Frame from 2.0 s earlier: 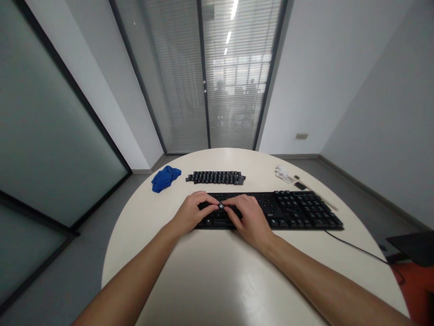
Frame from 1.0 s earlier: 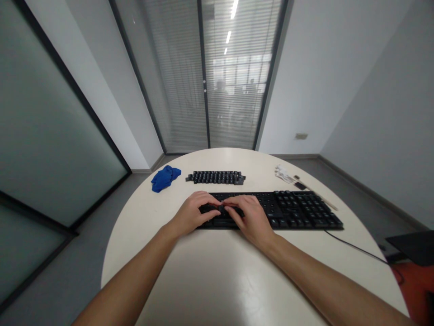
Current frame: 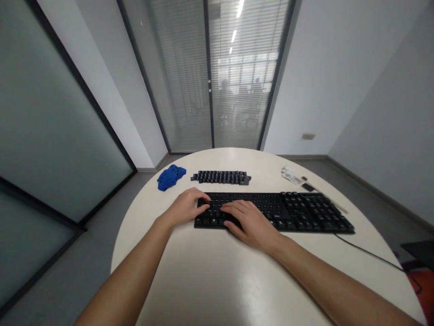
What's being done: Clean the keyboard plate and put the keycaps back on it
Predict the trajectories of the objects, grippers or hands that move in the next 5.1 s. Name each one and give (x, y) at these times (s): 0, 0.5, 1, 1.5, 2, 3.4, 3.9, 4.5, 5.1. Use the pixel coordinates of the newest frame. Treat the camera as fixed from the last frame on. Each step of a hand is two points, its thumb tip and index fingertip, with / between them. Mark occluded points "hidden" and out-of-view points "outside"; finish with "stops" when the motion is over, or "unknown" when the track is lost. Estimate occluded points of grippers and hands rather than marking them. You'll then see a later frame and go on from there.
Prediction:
small black keycap: (208, 202) (208, 203) (208, 203) (209, 205) hidden hidden hidden (214, 210) (211, 209)
right hand: (226, 222)/(220, 211) (226, 223)/(219, 211) (226, 224)/(219, 212) (226, 224)/(218, 212) (225, 224)/(218, 212) (225, 226)/(218, 212) (219, 212)/(217, 209) (217, 209)/(213, 209) (214, 208)/(208, 208)

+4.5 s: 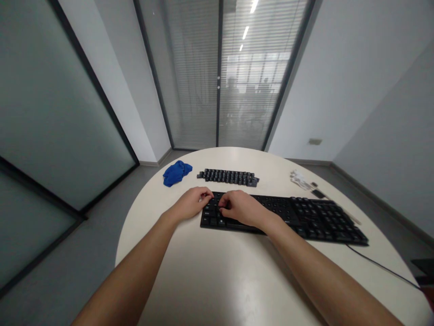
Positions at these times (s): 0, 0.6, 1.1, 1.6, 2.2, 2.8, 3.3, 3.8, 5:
left hand: (212, 196)/(214, 199) (212, 196)/(214, 199) (212, 196)/(214, 199) (211, 197)/(214, 200) (212, 197)/(214, 199) (203, 189)/(208, 187) (203, 189)/(210, 176) (203, 187)/(207, 175) (202, 186)/(207, 182)
right hand: (224, 210)/(220, 209) (220, 208)/(215, 208) (220, 206)/(215, 205) (219, 207)/(214, 206) (222, 210)/(216, 212) (225, 209)/(217, 211) (233, 211)/(227, 208) (239, 221)/(233, 216) (238, 221)/(232, 216)

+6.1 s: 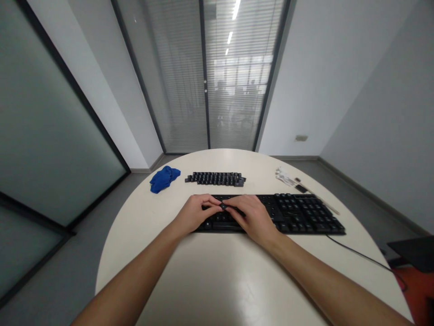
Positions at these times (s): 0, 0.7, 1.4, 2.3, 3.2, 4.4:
small black keycap: (222, 206) (222, 205) (206, 202) (208, 207) stops
left hand: (222, 208)/(222, 206) (220, 208)/(221, 204) (205, 205)/(208, 200) (204, 208)/(207, 203) stops
right hand: (228, 208)/(223, 204) (227, 211)/(224, 200) (223, 211)/(218, 206) (214, 212)/(209, 211) stops

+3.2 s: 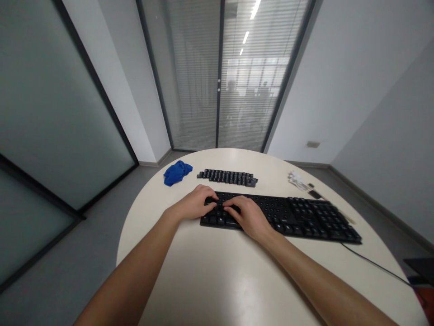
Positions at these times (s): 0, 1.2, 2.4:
right hand: (226, 208)/(223, 207) (226, 209)/(222, 208) (223, 229)/(220, 211)

